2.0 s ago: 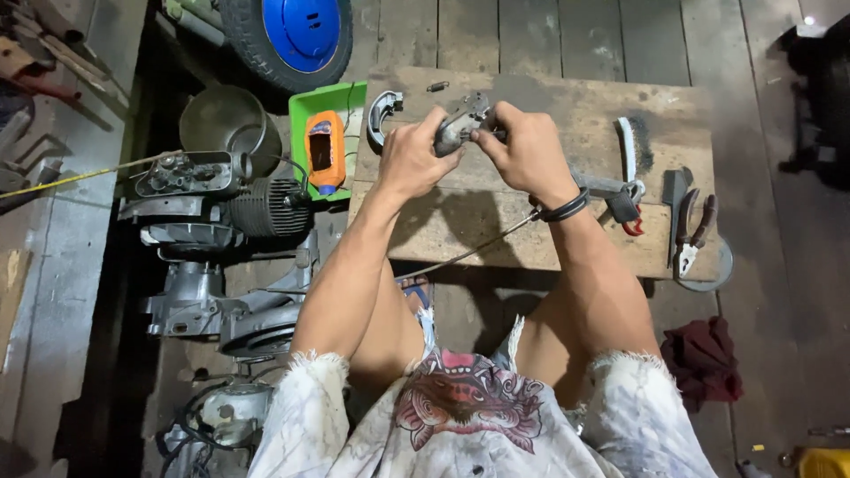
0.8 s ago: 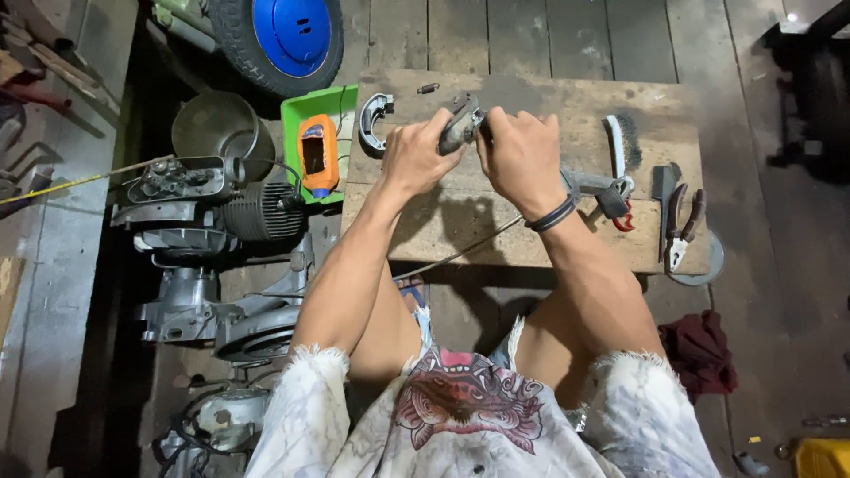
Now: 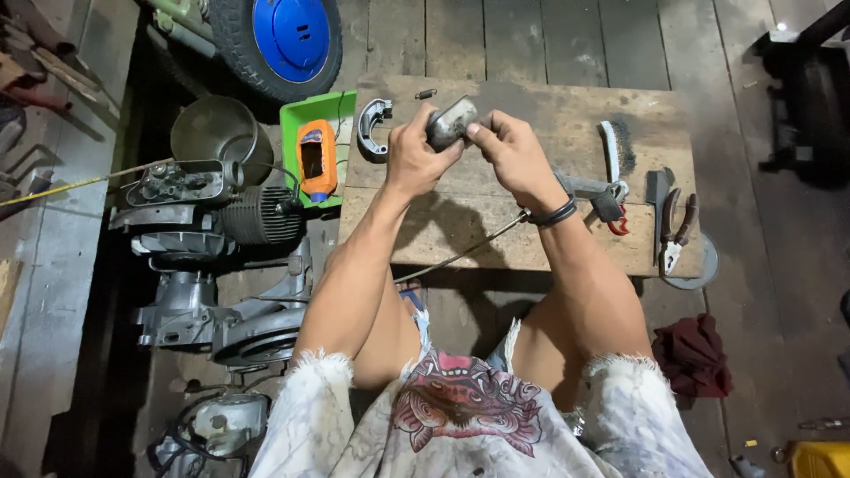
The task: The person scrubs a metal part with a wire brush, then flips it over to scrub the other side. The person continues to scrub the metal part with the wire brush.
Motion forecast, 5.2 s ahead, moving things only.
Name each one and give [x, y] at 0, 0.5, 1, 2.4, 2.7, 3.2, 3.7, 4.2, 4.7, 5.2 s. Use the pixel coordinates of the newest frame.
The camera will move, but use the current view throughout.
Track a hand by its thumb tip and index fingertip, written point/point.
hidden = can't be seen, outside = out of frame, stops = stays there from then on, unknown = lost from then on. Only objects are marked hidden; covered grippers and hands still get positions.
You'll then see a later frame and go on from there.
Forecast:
gray metal cover: [452, 123] [476, 131] [487, 118] [519, 119] [518, 120] stops
small wire brush: [493, 128] [505, 129] [552, 112] [553, 116] [550, 123] [554, 118] [595, 109] [571, 120] [550, 120] [549, 120]
left hand: [464, 143]/[445, 128] [482, 150]/[464, 133] [499, 134]/[477, 121] [541, 138]/[520, 117] [534, 138]/[516, 120] [519, 142]/[507, 130] [539, 130]/[521, 108] [539, 135]/[521, 111] [537, 140]/[521, 117] [542, 143]/[523, 119]
right hand: [473, 127]/[477, 143] [506, 124]/[513, 136] [538, 113]/[544, 104] [547, 114]/[552, 108] [541, 122]/[544, 118] [559, 121]/[566, 122] [584, 108]/[590, 100] [562, 116]/[563, 113] [542, 118]/[546, 110] [545, 118]/[547, 111]

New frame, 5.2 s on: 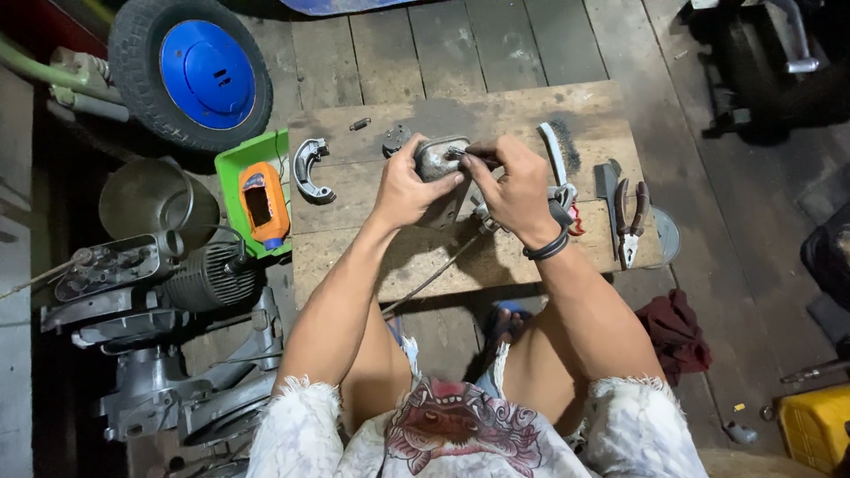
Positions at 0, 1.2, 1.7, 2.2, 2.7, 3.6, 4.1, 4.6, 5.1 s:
gray metal cover: [441, 165] [418, 154] [427, 163] [432, 156] [435, 157] [436, 160] [448, 161] [445, 159] [440, 157]
small wire brush: [473, 157] [476, 144] [497, 144] [470, 158] [461, 157] [453, 164] [475, 164] [472, 160] [456, 163]
left hand: [471, 178]/[449, 156] [434, 170]/[417, 151] [452, 172]/[431, 152] [449, 172]/[429, 156] [453, 173]/[433, 156] [451, 174]/[431, 165] [463, 176]/[442, 168] [461, 175]/[438, 167] [450, 172]/[433, 162]
right hand: [468, 155]/[469, 148] [473, 147]/[483, 146] [492, 145]/[493, 136] [466, 159]/[465, 154] [469, 155]/[468, 156] [457, 173]/[468, 179] [470, 168]/[478, 165] [466, 165]/[472, 168] [460, 166]/[471, 173]

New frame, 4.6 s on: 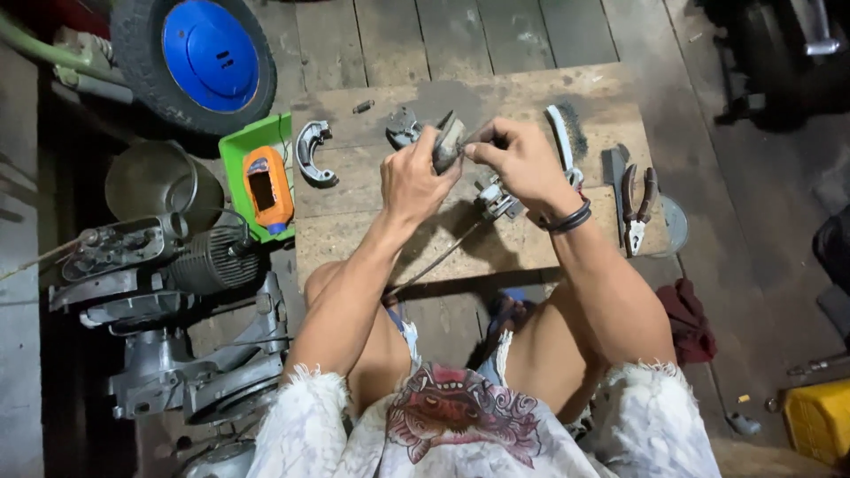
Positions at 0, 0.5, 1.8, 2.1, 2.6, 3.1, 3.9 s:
gray metal cover: [448, 142] [443, 140] [452, 148] [438, 154] [449, 170] [449, 172] [420, 145]
small wire brush: [475, 143] [459, 146] hidden [526, 122] [532, 121] [530, 121] [515, 127]
left hand: [464, 159]/[441, 150] [453, 156]/[436, 146] [462, 170]/[447, 152] [457, 154]/[435, 134] [472, 161]/[450, 138] [458, 148]/[437, 130] [381, 102]/[373, 115]
right hand: [469, 148]/[475, 151] [463, 149]/[475, 157] [480, 139]/[488, 149] [511, 117]/[517, 110] [521, 117]/[524, 111] [518, 119]/[523, 114] [508, 123]/[508, 116]

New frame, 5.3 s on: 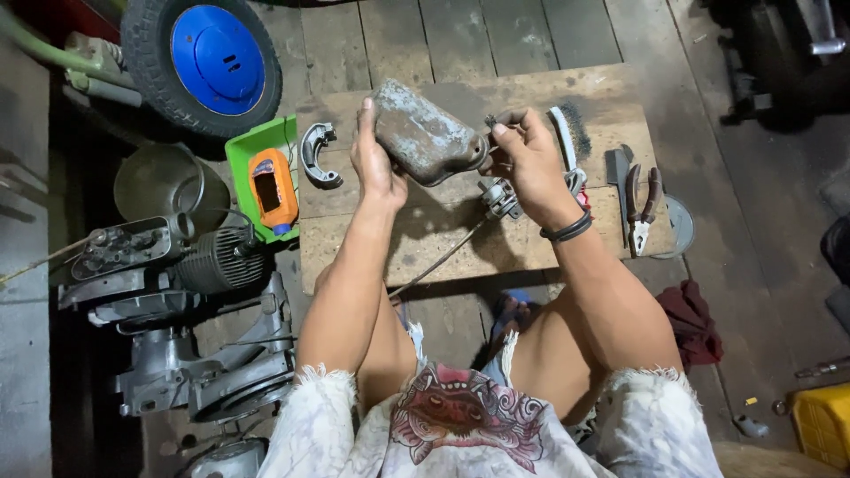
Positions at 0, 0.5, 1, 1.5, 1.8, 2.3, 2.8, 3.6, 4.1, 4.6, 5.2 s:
gray metal cover: [425, 133] [431, 130] [414, 147] [414, 134] [418, 135] [431, 138] [446, 127] [501, 121] [489, 131] [443, 144] [453, 174]
small wire brush: [502, 127] [503, 129] [493, 137] [506, 126] [507, 126] [509, 128] [526, 118] [547, 110] [529, 116] [508, 123] [498, 138]
left hand: [370, 93]/[376, 101] [389, 99]/[381, 111] [413, 115]/[383, 104] [437, 128]/[410, 111] [441, 130]/[417, 115] [452, 141]/[430, 121] [466, 158]/[460, 141] [499, 183]/[497, 197] [454, 136]/[439, 103] [417, 109]/[461, 101] [440, 127]/[478, 140]
right hand: [498, 128]/[499, 123] [496, 131]/[498, 125] [486, 137]/[490, 132] [501, 128]/[499, 120] [504, 131]/[501, 118] [504, 131]/[505, 119] [514, 120]/[523, 106] [540, 106]/[541, 107] [522, 114]/[523, 111] [504, 122]/[513, 107] [500, 143]/[504, 129]

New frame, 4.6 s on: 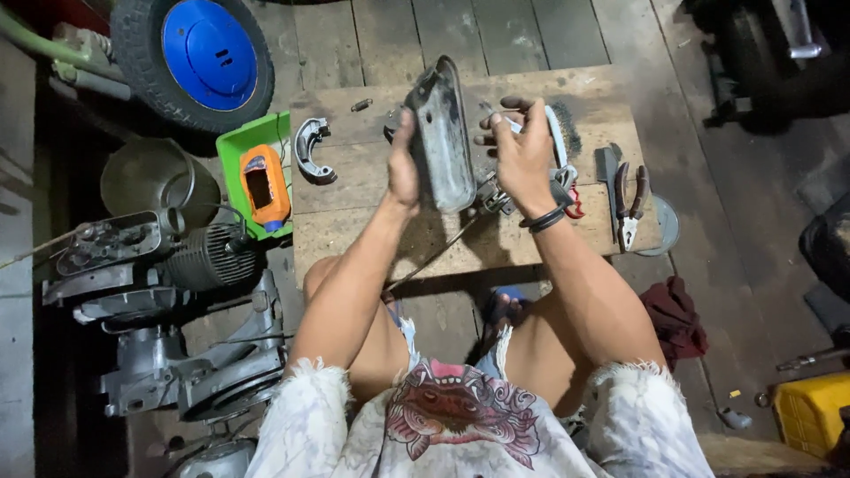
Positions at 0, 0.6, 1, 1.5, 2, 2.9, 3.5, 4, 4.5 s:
gray metal cover: [440, 137] [449, 167] [452, 172] [454, 168] [446, 154] [427, 131] [413, 124] [409, 122] [406, 122]
small wire brush: [503, 118] [493, 133] [494, 137] [479, 154] [460, 198] [436, 193] [436, 190] [442, 182] [429, 183]
left hand: [416, 101]/[457, 95] [438, 119]/[474, 133] [445, 117]/[480, 135] [445, 121]/[473, 136] [438, 112]/[464, 119] [405, 112]/[418, 82] [379, 115]/[391, 80] [374, 128]/[392, 80] [368, 135]/[379, 93]
right hand: [499, 116]/[508, 102] [495, 137]/[499, 124] [490, 136]/[502, 136] [477, 164]/[488, 164] [465, 192]/[472, 192] [442, 196]/[452, 195] [437, 196]/[448, 193] [437, 186]/[460, 189] [435, 189]/[444, 188]

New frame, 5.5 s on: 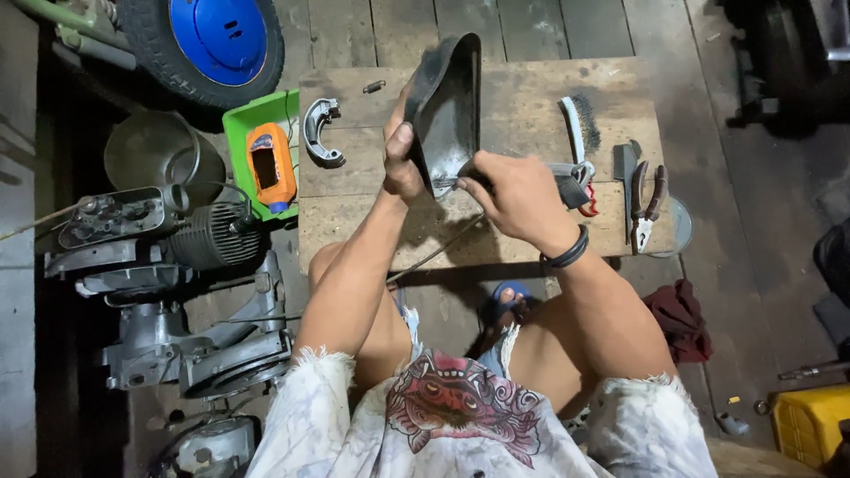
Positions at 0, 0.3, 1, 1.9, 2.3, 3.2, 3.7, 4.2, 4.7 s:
gray metal cover: [445, 114] [442, 113] [424, 105] [430, 115] [427, 114] [433, 111] stops
small wire brush: [456, 183] [466, 180] [464, 166] [463, 156] [453, 172] [461, 164] [469, 157] [470, 150] [466, 151]
left hand: [409, 127]/[432, 71] [402, 124]/[431, 72] [380, 115]/[398, 53] [426, 149]/[402, 68] [432, 161]/[398, 71] [434, 154]/[409, 69] [435, 152]/[409, 67] [435, 146]/[410, 65] [426, 148]/[404, 64]
right hand: [460, 181]/[489, 184] [464, 175]/[475, 176] [464, 174]/[474, 164] [464, 162]/[472, 151] [454, 176]/[467, 178] [462, 165]/[478, 177] [465, 159]/[483, 167] [470, 151]/[486, 156] [466, 152]/[482, 158]

